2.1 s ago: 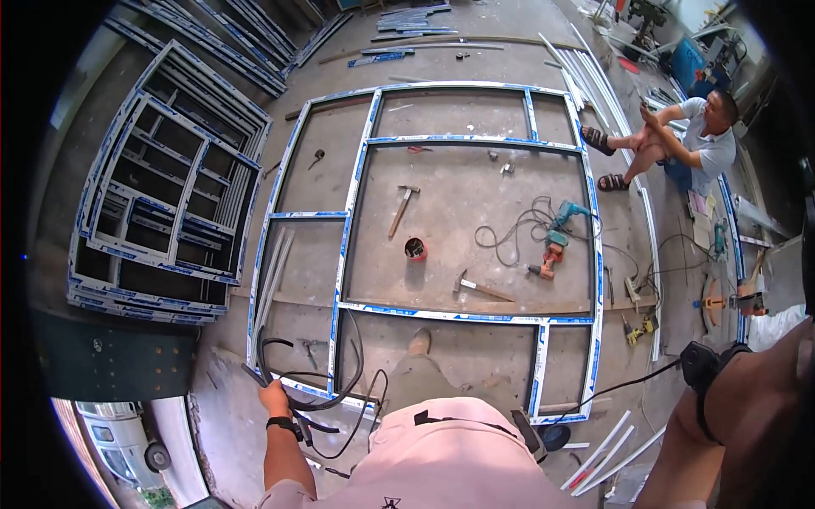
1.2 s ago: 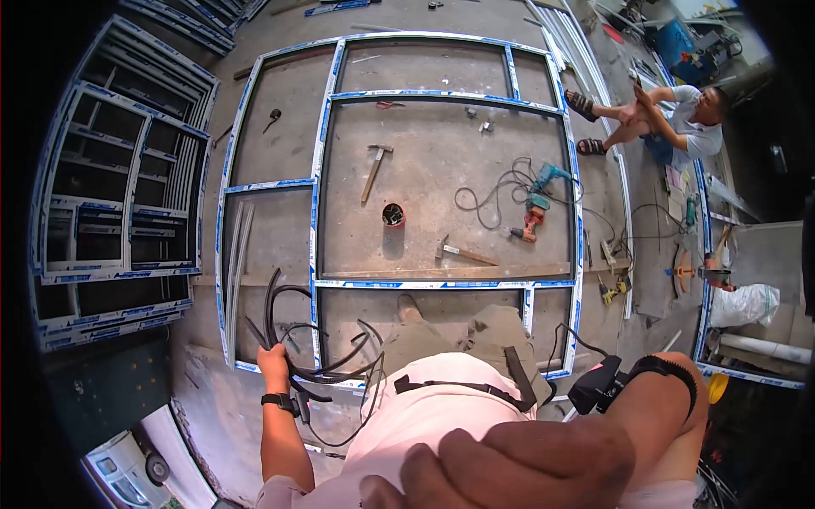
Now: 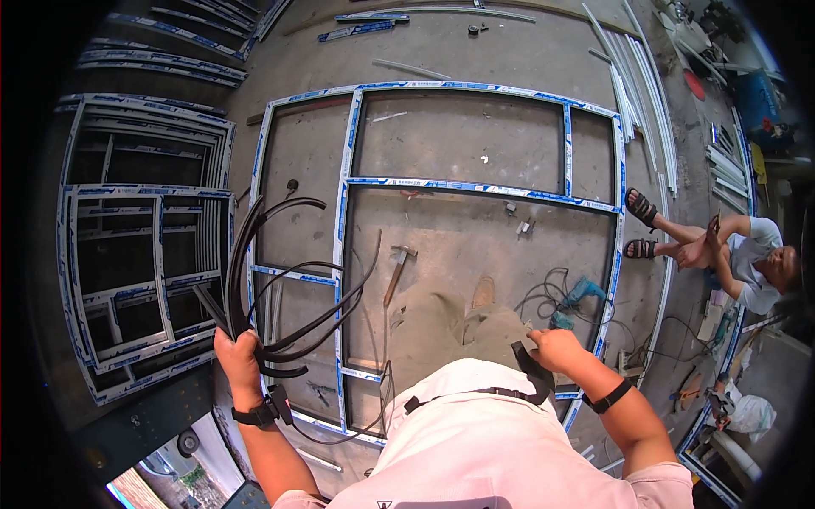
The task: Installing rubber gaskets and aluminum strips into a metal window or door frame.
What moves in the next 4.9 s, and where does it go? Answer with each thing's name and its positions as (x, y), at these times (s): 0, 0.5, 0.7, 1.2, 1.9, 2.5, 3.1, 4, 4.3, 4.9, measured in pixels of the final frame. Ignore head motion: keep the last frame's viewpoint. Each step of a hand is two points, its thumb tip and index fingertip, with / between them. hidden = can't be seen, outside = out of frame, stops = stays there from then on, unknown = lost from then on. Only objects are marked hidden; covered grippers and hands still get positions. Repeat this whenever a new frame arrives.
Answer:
bundle of black rubber gaskets: (261, 312) (311, 79) (394, 6) (522, 3) (549, 48) (534, 102) (517, 133) (524, 135) stops
left hand: (247, 332)/(244, 320) (304, 116)/(305, 108) (373, 51)/(377, 44) (501, 25)/(499, 23) (536, 61)/(534, 66) (521, 105)/(520, 107) (518, 135)/(514, 138) (526, 134)/(528, 138) (533, 134)/(539, 132) (557, 135)/(554, 141)
right hand: (532, 356)/(534, 338) (549, 264)/(558, 260) (549, 235)/(559, 239) (545, 176)/(551, 179) (491, 188)/(487, 196) (546, 136)/(550, 142) (509, 155)/(513, 158) (537, 145)/(537, 145) (550, 151)/(555, 152) (535, 138)/(538, 140)

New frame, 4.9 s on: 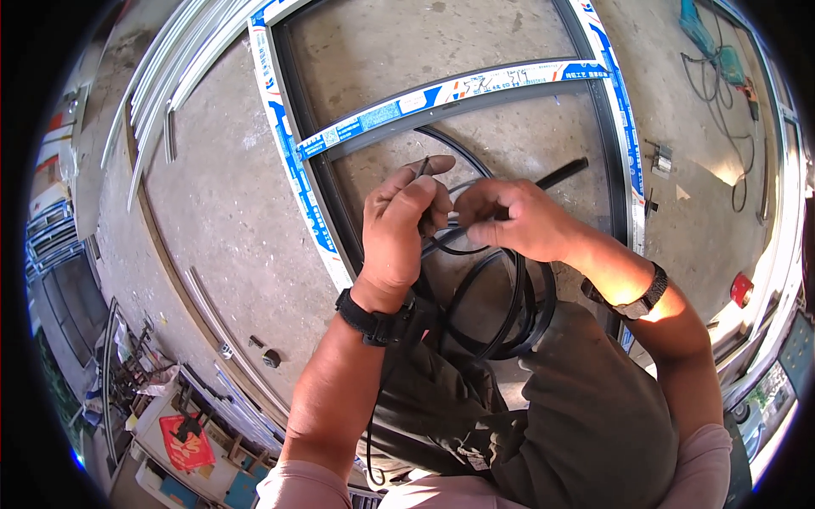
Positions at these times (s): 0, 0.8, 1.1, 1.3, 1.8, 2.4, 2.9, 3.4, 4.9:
short black rubber gasket strip: (490, 210) (457, 212) (458, 166) (482, 181) (460, 143) (455, 113) (451, 113) stops
left hand: (430, 172)/(444, 166) (440, 176)/(443, 164) (462, 177)/(459, 156) (473, 210)/(474, 207) (376, 192)/(371, 190) (339, 172)/(340, 179) (336, 171)/(337, 174) (336, 173)/(333, 168) (344, 156)/(349, 155)
right hand: (474, 238)/(464, 215) (456, 248)/(452, 222) (457, 183)/(455, 179) (482, 142)/(485, 138) (548, 110)/(547, 111) (561, 89)/(560, 99) (565, 87)/(559, 91) (579, 89)/(570, 90) (505, 102)/(501, 102)

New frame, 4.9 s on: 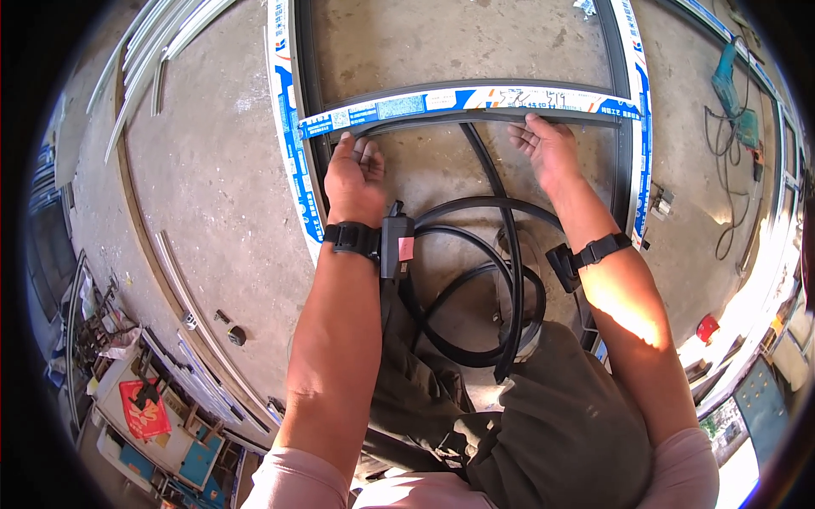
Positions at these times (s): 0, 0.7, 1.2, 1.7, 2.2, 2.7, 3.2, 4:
left hand: (347, 137)/(352, 136) (346, 137)/(352, 139) (355, 137)/(361, 138) (355, 136)/(365, 133) (337, 140)/(351, 134) (368, 130)/(373, 133) (392, 127)/(394, 128) (422, 126)/(422, 131)
right hand: (528, 114)/(523, 113) (489, 117)/(484, 116) (557, 317)/(555, 291) (449, 173)/(449, 184) (406, 128)/(405, 136) (397, 127)/(393, 135) (448, 126)/(448, 131) (431, 123)/(427, 131)

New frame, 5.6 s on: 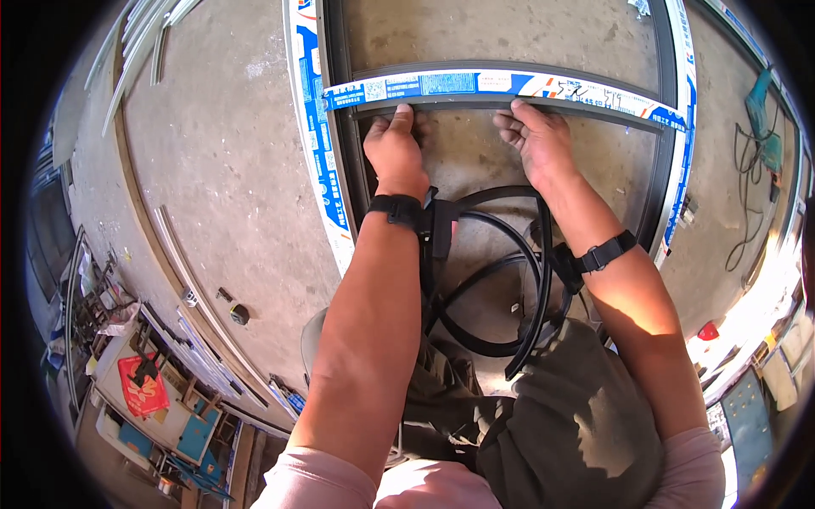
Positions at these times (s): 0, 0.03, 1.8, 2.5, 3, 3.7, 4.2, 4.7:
left hand: (407, 107)/(409, 111) (406, 107)/(409, 111) (450, 102)/(451, 105) (519, 106)/(517, 104) (547, 109)/(541, 107) (550, 106)/(545, 106) (446, 93)/(444, 99) (360, 102)/(383, 108)
right hand: (516, 102)/(510, 103) (515, 101)/(509, 103) (539, 104)/(534, 101) (552, 103)/(543, 101) (570, 107)/(563, 103) (599, 114)/(600, 115) (633, 119)/(630, 121) (652, 123)/(628, 120)

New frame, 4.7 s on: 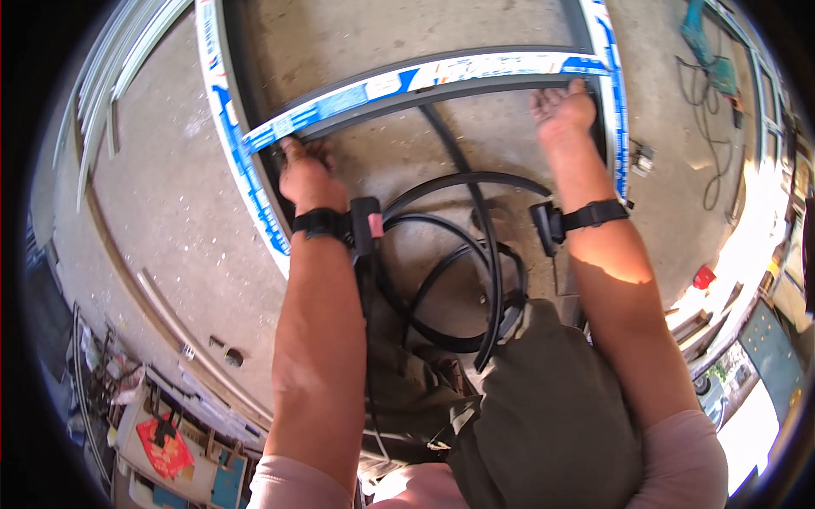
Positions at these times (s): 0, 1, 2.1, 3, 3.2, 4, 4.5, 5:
bundle of black rubber gaskets: (452, 261) (446, 256) (468, 241) (644, 212) (686, 242) (654, 431) (571, 421) (536, 448)
short black rubber gasket strip: (427, 99) (458, 79) (458, 79) (458, 79) (458, 79) (458, 79) (458, 79) hidden
black rubber gasket strip: hidden hidden hidden (587, 210) (612, 288) (543, 463) (489, 436) (485, 420)
left hand: (285, 138)/(308, 137) (381, 230)/(353, 205) (225, 139)/(234, 108) (594, 107)/(583, 90) (659, 192)/(661, 173) (605, 453)/(619, 445) (518, 433)/(527, 427) (524, 414)/(528, 401)
right hand: (578, 79)/(555, 84) (477, 226)/(494, 168) (578, 190)/(587, 161) (574, 265)/(593, 256) (590, 288)/(603, 280) (530, 469)/(529, 467) (478, 456)/(481, 459) (458, 424)/(465, 428)

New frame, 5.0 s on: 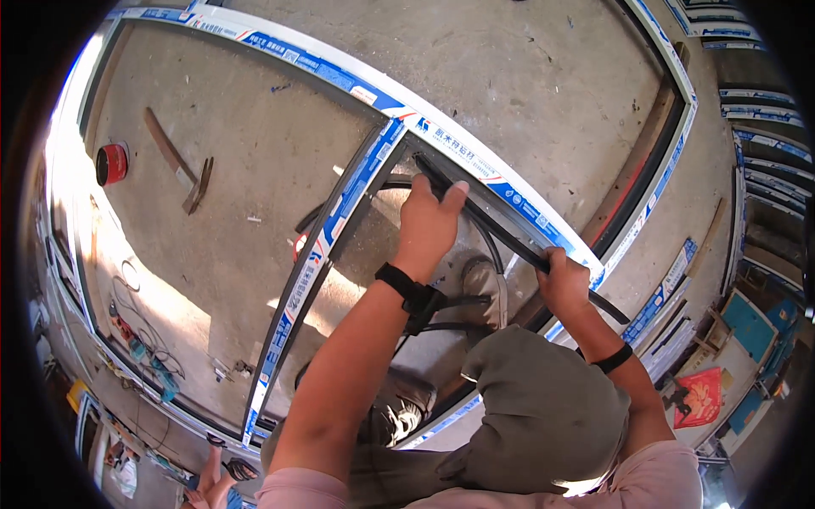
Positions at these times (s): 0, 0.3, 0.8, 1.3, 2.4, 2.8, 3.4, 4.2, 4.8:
black rubber gasket strip: (512, 242) (502, 213) (498, 209) (478, 205) (460, 207) (473, 212) (450, 242) stops
black rubber gasket strip: hidden hidden hidden hidden hidden hidden (434, 312) (439, 330) (370, 298)
left hand: (462, 189)/(437, 180) (437, 153)/(436, 155) (435, 152)/(435, 155) (438, 154)/(434, 150) (484, 187)/(478, 182) (488, 179)/(487, 179) (411, 214)/(415, 192) (433, 337)/(428, 327) (388, 300)/(368, 293)
right hand: (538, 268)/(546, 254) (523, 259)/(532, 243) (486, 181)/(481, 141) (412, 141)/(419, 92) (438, 152)/(431, 90) (432, 145)/(437, 95) (440, 203)/(429, 177) (439, 278)/(426, 271) (374, 272)/(362, 253)

